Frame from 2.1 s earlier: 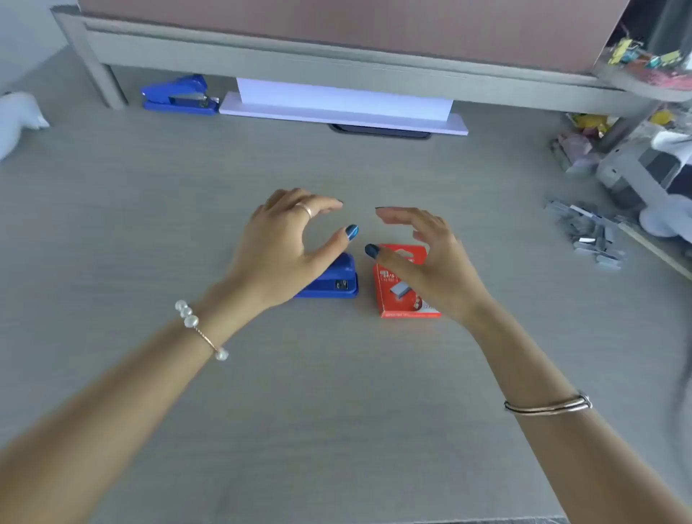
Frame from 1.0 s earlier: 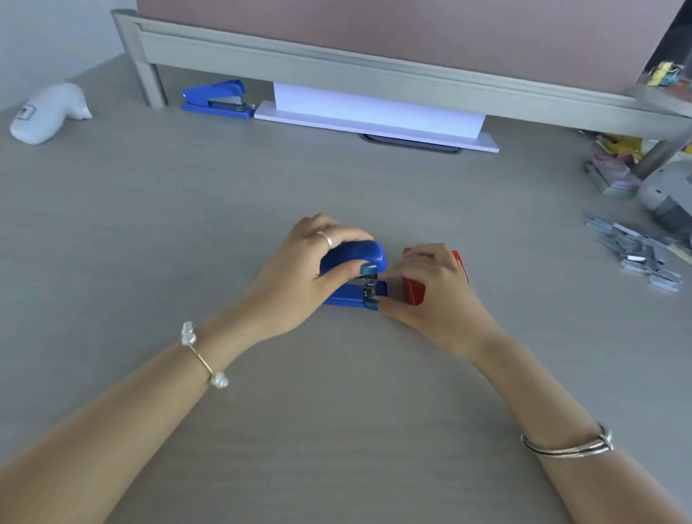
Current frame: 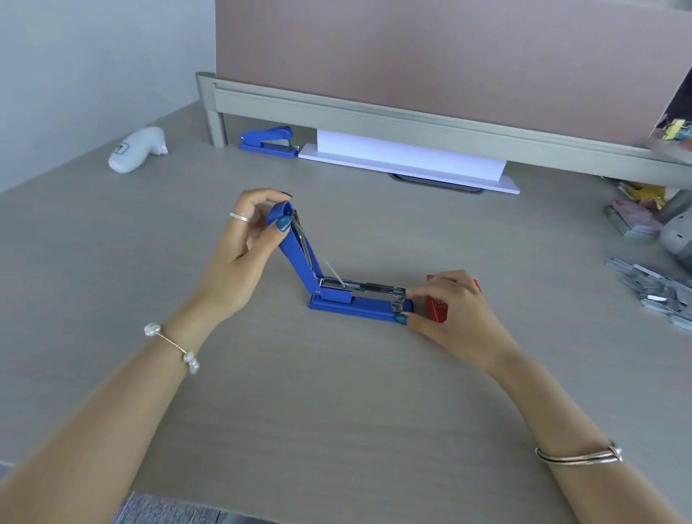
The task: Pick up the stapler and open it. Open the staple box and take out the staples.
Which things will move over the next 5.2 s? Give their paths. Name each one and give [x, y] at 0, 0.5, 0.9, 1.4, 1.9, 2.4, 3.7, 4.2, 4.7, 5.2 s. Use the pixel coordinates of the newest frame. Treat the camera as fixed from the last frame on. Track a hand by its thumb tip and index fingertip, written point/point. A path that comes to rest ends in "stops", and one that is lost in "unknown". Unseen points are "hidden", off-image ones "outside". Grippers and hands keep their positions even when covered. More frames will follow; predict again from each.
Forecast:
red staple box: [441, 303] [441, 303] [441, 303] [441, 303] [462, 310] [463, 314] [473, 303] [467, 304] stops
left hand: [287, 218]/[292, 200] [254, 236]/[277, 248] [267, 250]/[287, 257] [296, 239]/[317, 246] [425, 270]/[441, 275] [438, 320]/[454, 302] [468, 277]/[457, 293] [460, 280]/[455, 293] stops
right hand: [404, 316]/[400, 296] [407, 314]/[401, 302] [406, 311]/[400, 302] [430, 289]/[430, 247] [457, 350]/[452, 306] [470, 332]/[454, 304] [467, 334]/[466, 311] [455, 339]/[447, 308] [467, 326]/[472, 324] [471, 330]/[486, 328]

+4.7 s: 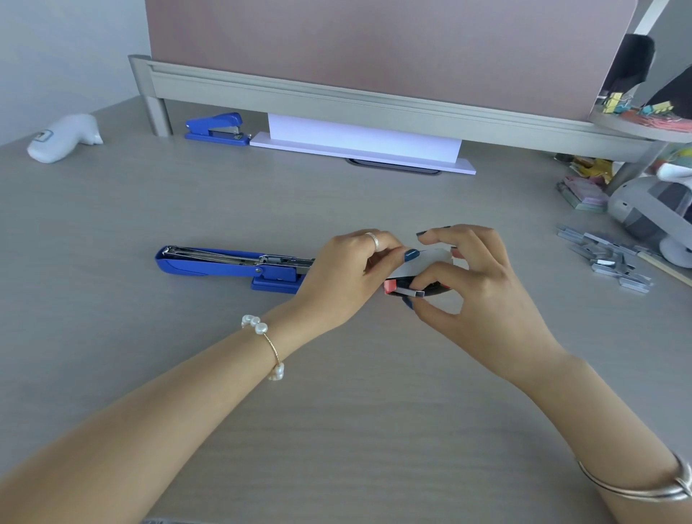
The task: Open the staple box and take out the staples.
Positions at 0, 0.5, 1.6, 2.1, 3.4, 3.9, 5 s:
red staple box: [418, 276] [418, 279] [407, 273] [405, 268] [415, 275] [419, 261] [360, 287]
silver strip of staples: [411, 292] [409, 291] [441, 253] [417, 292] [416, 299] [444, 256] [359, 252]
left hand: [401, 249]/[400, 261] [404, 251]/[402, 262] [388, 225]/[390, 229] [403, 239]/[409, 238] [396, 260]/[406, 256] [397, 256]/[412, 253] [307, 246]/[314, 219]
right hand: [412, 294]/[419, 292] [417, 298]/[431, 295] [463, 256]/[468, 260] [428, 288]/[435, 286] [430, 295]/[435, 286] [458, 254]/[469, 256] [371, 242]/[371, 241]

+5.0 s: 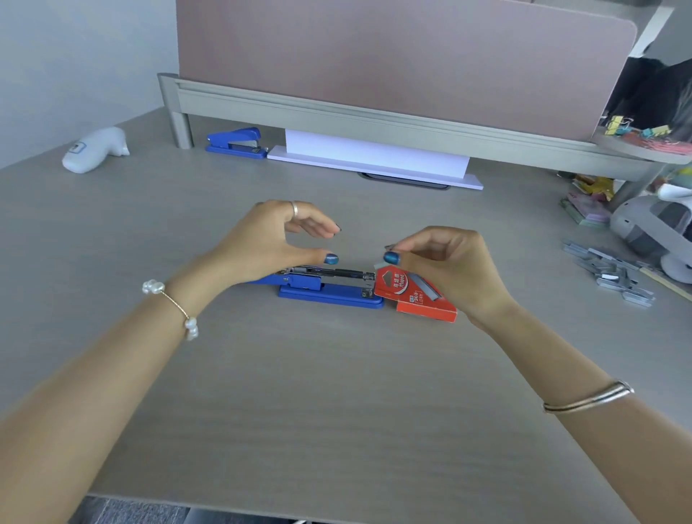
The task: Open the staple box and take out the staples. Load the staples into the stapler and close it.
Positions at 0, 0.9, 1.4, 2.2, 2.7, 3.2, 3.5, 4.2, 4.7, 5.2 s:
blue stapler: [307, 284] [304, 284] [305, 282] [303, 283] [306, 281] [322, 279] [324, 285] [325, 291] [322, 288] [321, 287]
silver strip of staples: [382, 264] [359, 274] [358, 274] [352, 274] [359, 275] [359, 275] hidden hidden hidden hidden
left hand: [334, 257]/[341, 232] [313, 288]/[321, 263] [307, 290]/[314, 266] [271, 297]/[280, 250] [255, 263]/[258, 178] [334, 263]/[329, 215] [336, 287]/[351, 258] [340, 274]/[351, 262] [339, 272]/[351, 259] [334, 295]/[348, 257]
right hand: [394, 255]/[394, 254] [370, 263]/[366, 266] [368, 263]/[364, 266] [363, 279]/[359, 278] [392, 255]/[375, 265] [404, 254]/[381, 249] [404, 259]/[379, 250] [400, 272]/[363, 268] [400, 275]/[361, 264] [424, 296]/[407, 275]

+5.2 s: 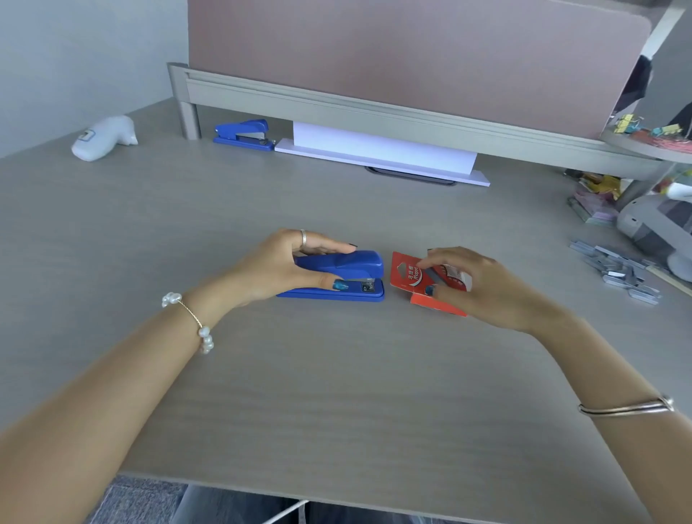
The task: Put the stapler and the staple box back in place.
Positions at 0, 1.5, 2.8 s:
blue stapler: [333, 274] [359, 221] [349, 177]
red staple box: [430, 284] [449, 212] [414, 172]
left hand: [344, 285]/[359, 247] [363, 225]/[378, 195] [349, 177]/[358, 162]
right hand: [432, 288]/[416, 267] [431, 252]/[434, 218] [403, 203]/[404, 189]

